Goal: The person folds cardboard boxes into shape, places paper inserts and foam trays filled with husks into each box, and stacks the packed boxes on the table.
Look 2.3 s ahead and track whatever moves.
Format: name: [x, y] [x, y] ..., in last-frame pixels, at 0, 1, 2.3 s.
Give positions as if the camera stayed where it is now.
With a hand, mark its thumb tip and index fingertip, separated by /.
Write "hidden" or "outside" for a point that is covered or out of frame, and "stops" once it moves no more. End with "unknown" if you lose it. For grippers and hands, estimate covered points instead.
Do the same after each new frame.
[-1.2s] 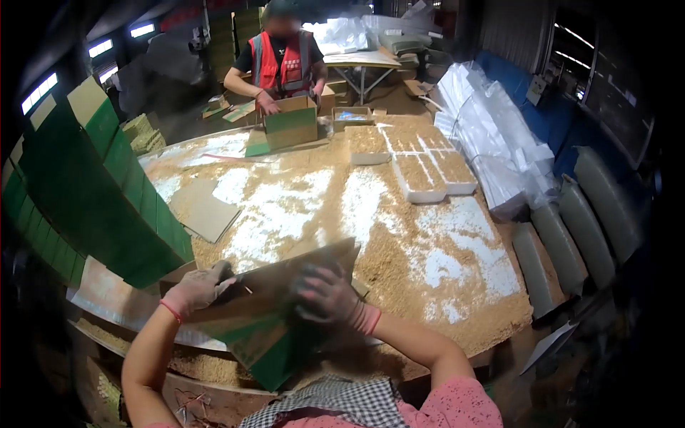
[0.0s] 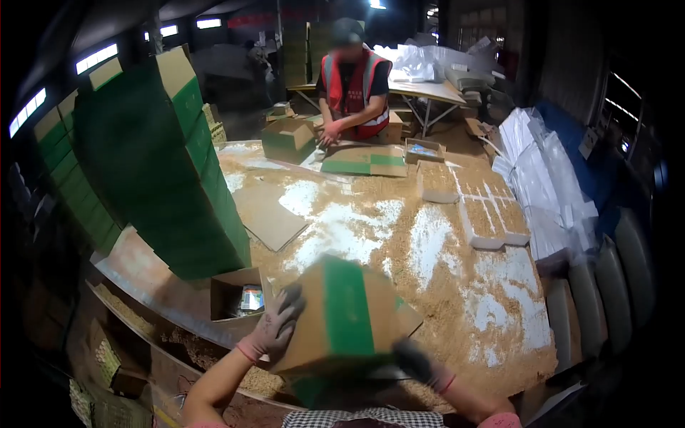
green and brown cardboard box: [337, 318] [356, 301] [343, 342]
white foam tray filled with husks: [482, 221] [479, 227] [345, 336]
left hand: [298, 327]/[298, 295] [314, 312]/[302, 301] [295, 318]/[305, 292]
right hand: [396, 346]/[384, 334] [486, 246]/[482, 252] [385, 336]/[394, 322]

